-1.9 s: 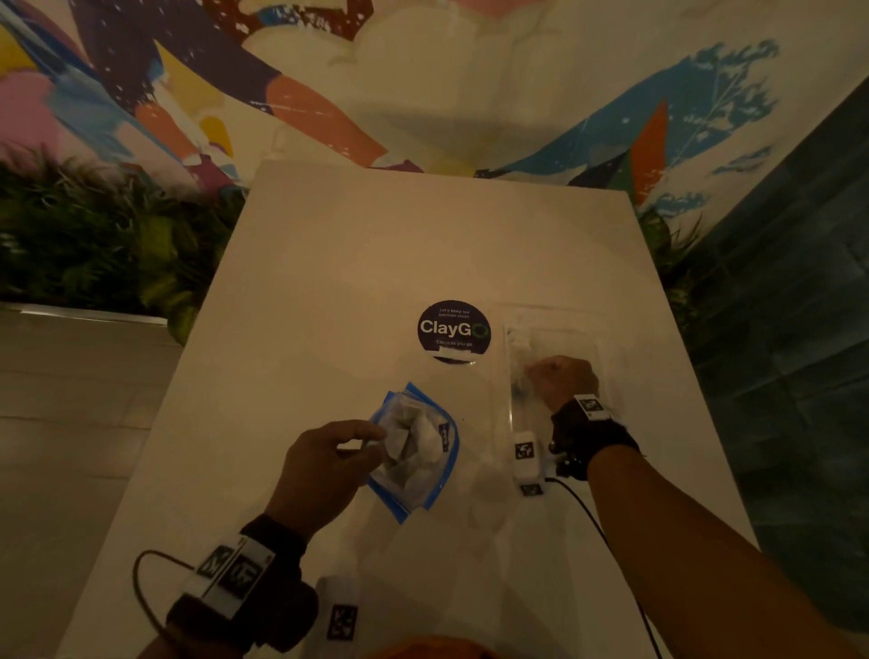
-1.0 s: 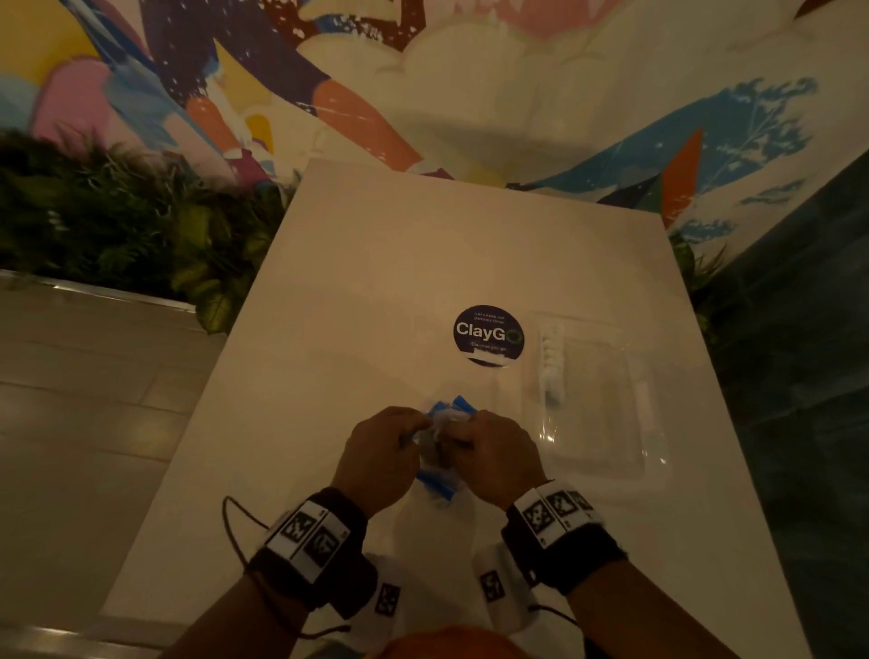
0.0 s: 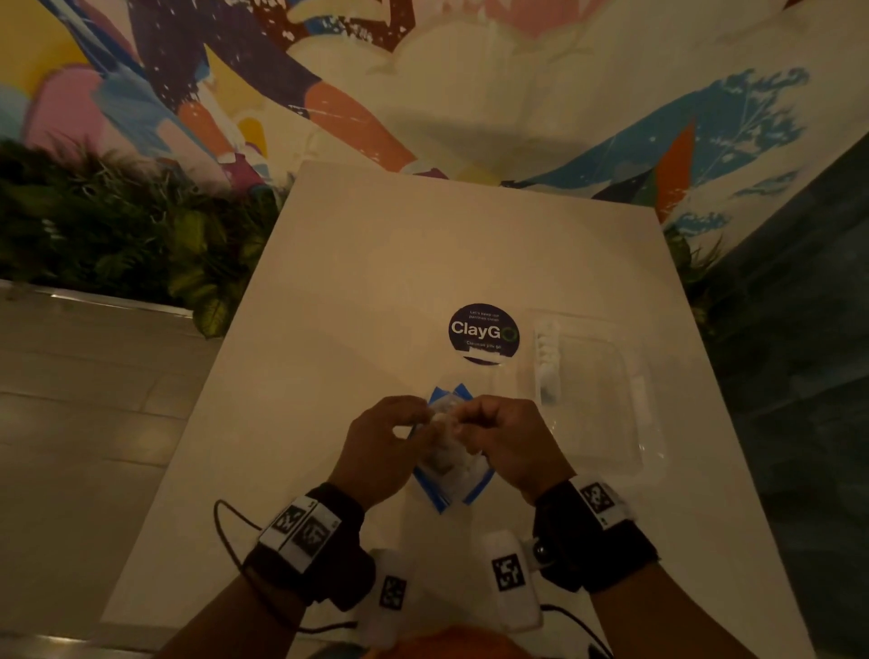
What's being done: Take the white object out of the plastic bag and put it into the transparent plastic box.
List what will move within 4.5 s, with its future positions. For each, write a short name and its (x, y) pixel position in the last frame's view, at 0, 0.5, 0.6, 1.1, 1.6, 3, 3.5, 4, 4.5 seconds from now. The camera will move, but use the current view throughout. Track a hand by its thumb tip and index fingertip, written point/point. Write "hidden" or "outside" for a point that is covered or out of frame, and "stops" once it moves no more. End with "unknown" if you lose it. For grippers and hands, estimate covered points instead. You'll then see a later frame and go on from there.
clear zip bag with blue rim: (451, 454) (445, 453) (443, 453) (444, 456) (443, 455) (437, 454) (431, 452) (431, 453) (436, 465)
small white round piece: hidden hidden hidden hidden hidden hidden hidden (443, 436) (432, 417)
left hand: (434, 421)/(436, 417) (424, 409)/(429, 407) (429, 411)/(431, 411) (421, 412)/(425, 417) (422, 408)/(424, 409) (414, 407)/(421, 406) (406, 410)/(416, 409) (408, 405)/(415, 403) (415, 408)/(420, 405)
right hand: (454, 424)/(447, 417) (477, 433)/(459, 425) (471, 452)/(458, 439) (467, 441)/(456, 438) (469, 423)/(467, 420) (456, 428)/(454, 431) (435, 466)/(435, 448) (454, 431)/(461, 432) (443, 415)/(434, 402)

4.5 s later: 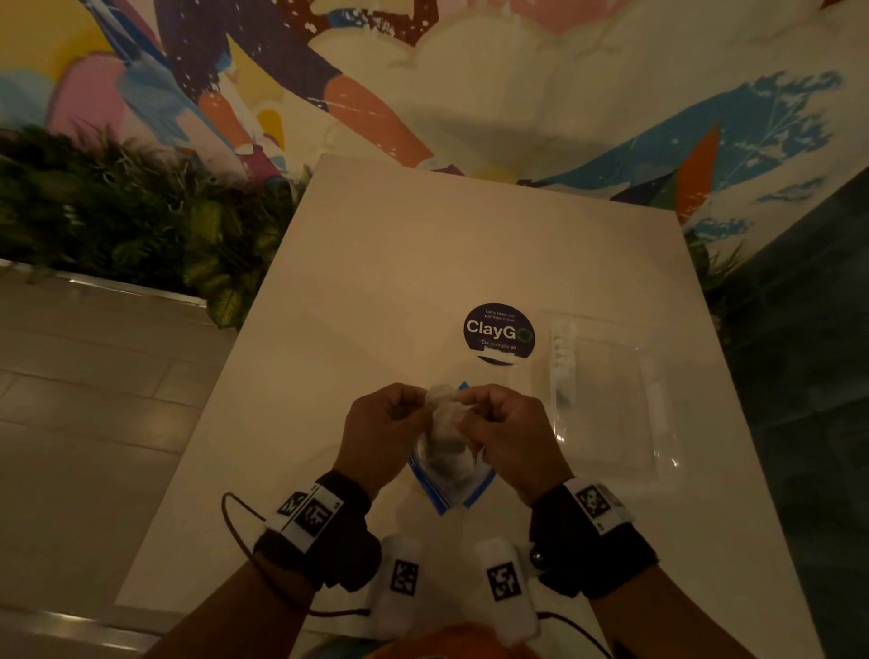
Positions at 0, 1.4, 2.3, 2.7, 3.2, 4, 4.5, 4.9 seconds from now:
clear zip bag with blue rim: (451, 465) (462, 448) (462, 451) (460, 450) (460, 450) (454, 456) (452, 460) (445, 453)
small white round piece: (448, 416) (571, 382) (568, 418) stops
left hand: (432, 406)/(437, 403) (430, 435)/(440, 417) (426, 435)/(438, 423) (427, 435)/(438, 426) (434, 449)/(439, 420) (455, 446)/(450, 439) (444, 433)/(446, 433) (426, 421)/(434, 425)
right hand: (459, 414)/(452, 401) (579, 374)/(584, 364) (572, 402)/(577, 403) (567, 407)/(570, 414) (568, 371)/(566, 368) (448, 436)/(436, 430) (449, 433)/(443, 435) (450, 454)/(446, 458)

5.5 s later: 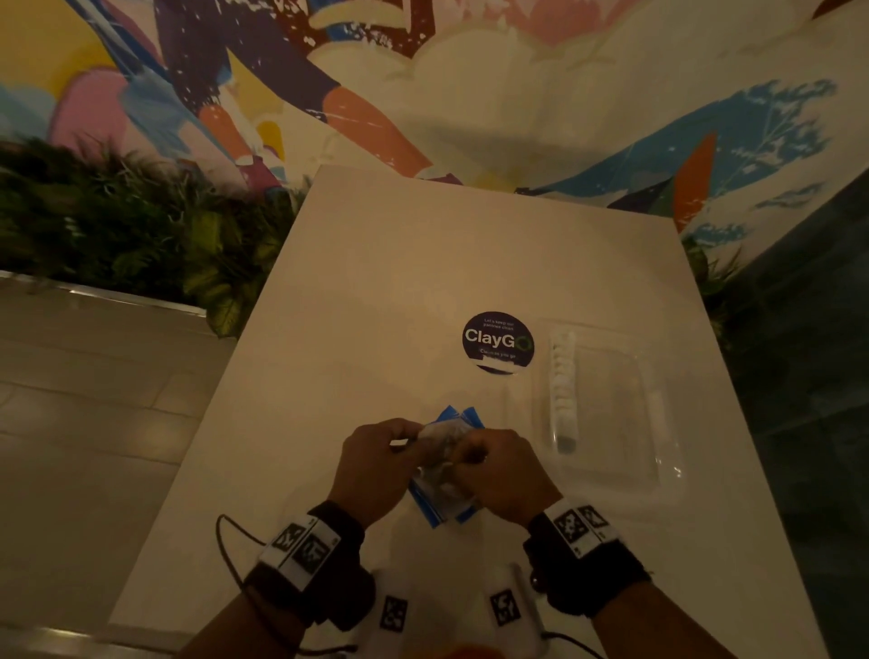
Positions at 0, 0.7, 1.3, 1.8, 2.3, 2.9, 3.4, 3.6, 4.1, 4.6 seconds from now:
small white round piece: hidden hidden hidden hidden hidden hidden (454, 473) (462, 467) (450, 435) (450, 433)
right hand: (444, 466)/(449, 468) (458, 451)/(455, 467) (454, 450)/(451, 454) (442, 433)/(442, 421) (454, 430)/(449, 429) (439, 461)/(448, 462) (466, 470)/(464, 463) (474, 463)/(461, 458) (454, 440)/(450, 418) (444, 438)/(444, 438)

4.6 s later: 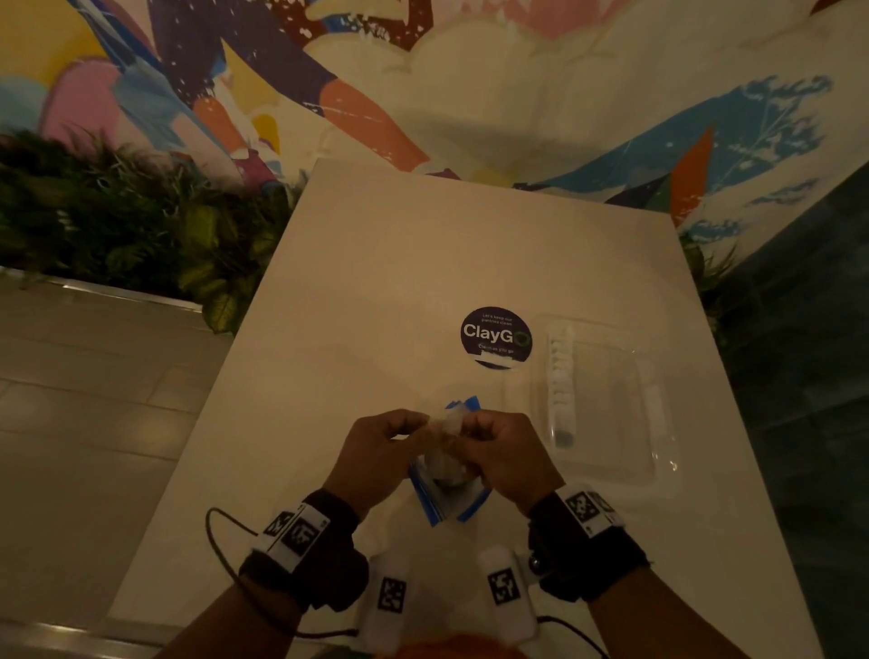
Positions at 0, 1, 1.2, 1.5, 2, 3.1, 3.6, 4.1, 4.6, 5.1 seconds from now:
small white round piece: (449, 427) (571, 447) stops
left hand: (434, 424)/(441, 428) (431, 439)/(433, 431) (432, 438)/(434, 433) (432, 437)/(437, 433) (431, 438)/(434, 434) (416, 451)/(434, 424) (423, 446)/(435, 437) (438, 449)/(445, 429) (439, 439)/(434, 446) (445, 439)/(444, 447)
right hand: (443, 433)/(443, 433) (578, 447)/(574, 437) (570, 444)/(573, 433) (568, 441)/(576, 443) (567, 440)/(578, 454) (436, 473)/(438, 458) (427, 452)/(436, 450) (456, 456)/(465, 458) (454, 461)/(456, 451) (460, 446)/(458, 429)

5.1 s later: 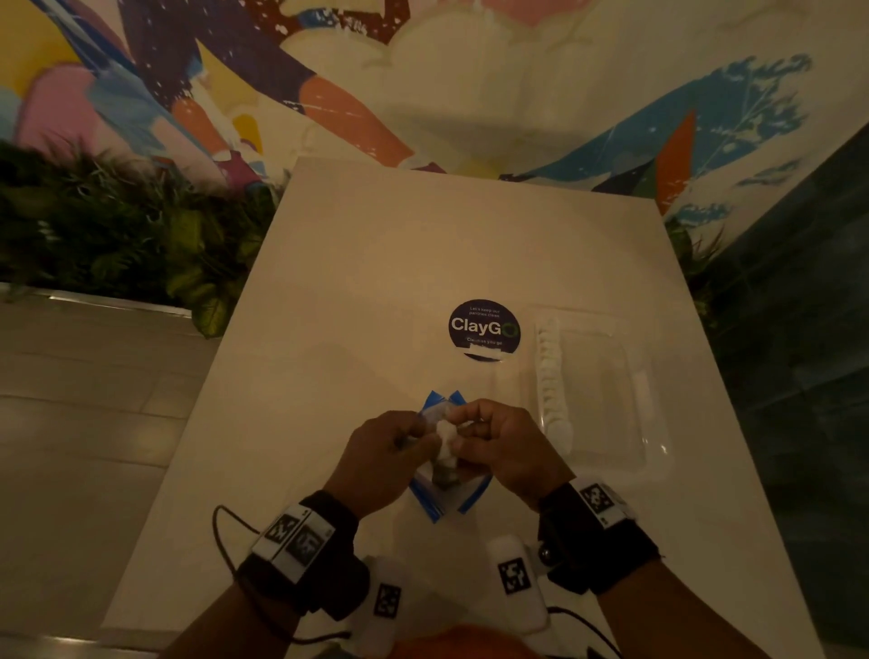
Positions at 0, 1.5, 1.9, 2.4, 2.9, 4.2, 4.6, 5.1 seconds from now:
clear zip bag with blue rim: (449, 462) (436, 457) (432, 462) (437, 460) stops
left hand: (433, 433)/(433, 441) (422, 418)/(428, 429) (415, 418)/(422, 427) (418, 418)/(416, 439) (422, 414)/(423, 431) (422, 419)/(428, 428) (428, 423)/(430, 423) (418, 426)/(426, 423)
right hand: (449, 439)/(446, 422) (415, 460)/(437, 468) (432, 456)/(441, 465) (466, 435)/(462, 439) (459, 430)/(452, 418) (447, 464)/(431, 457) (451, 420)/(432, 387) (431, 419)/(437, 415)

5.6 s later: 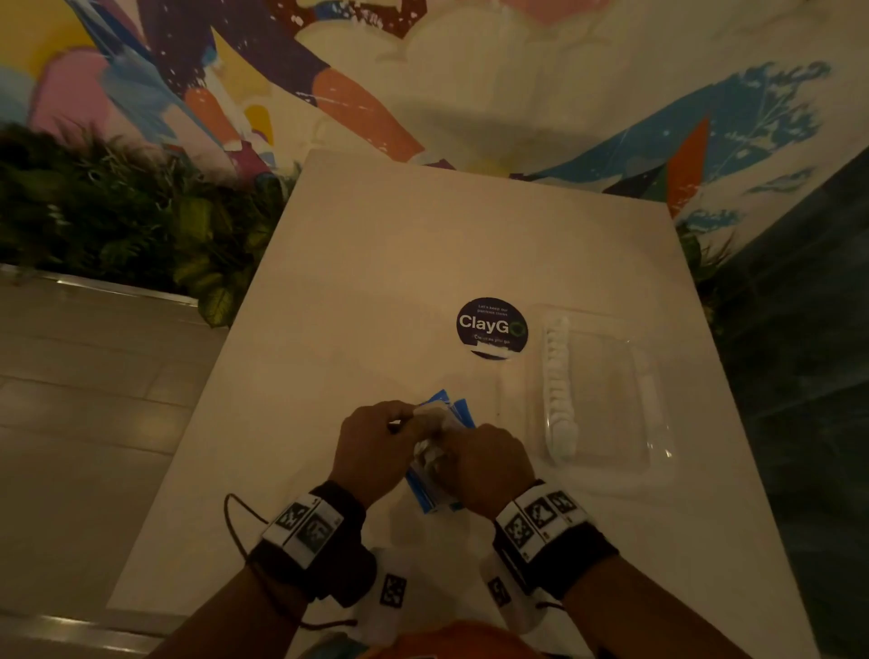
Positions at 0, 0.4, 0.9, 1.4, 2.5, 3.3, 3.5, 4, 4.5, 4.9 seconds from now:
clear zip bag with blue rim: (434, 454) (437, 451) (438, 452) (438, 455) (434, 453) (438, 463) (440, 461) (441, 462) (444, 464) (452, 454)
small white round piece: hidden hidden hidden hidden (441, 464) (440, 432) (439, 422) (443, 415) (448, 417) (580, 345)
left hand: (433, 409)/(433, 421) (433, 413)/(433, 423) (423, 412)/(428, 420) (423, 412)/(428, 421) (418, 416)/(426, 422) (423, 417)/(428, 422) (422, 415)/(431, 418) (432, 414)/(438, 421) (428, 432)/(433, 426) (429, 437)/(431, 430)
right hand: (427, 449)/(437, 443) (440, 445)/(437, 443) (448, 445)/(451, 446) (471, 443)/(465, 448) (446, 459)/(430, 455) (436, 426)/(441, 424) (441, 423)/(438, 414) (441, 421)/(440, 411) (456, 416)/(458, 409) (586, 338)/(591, 328)

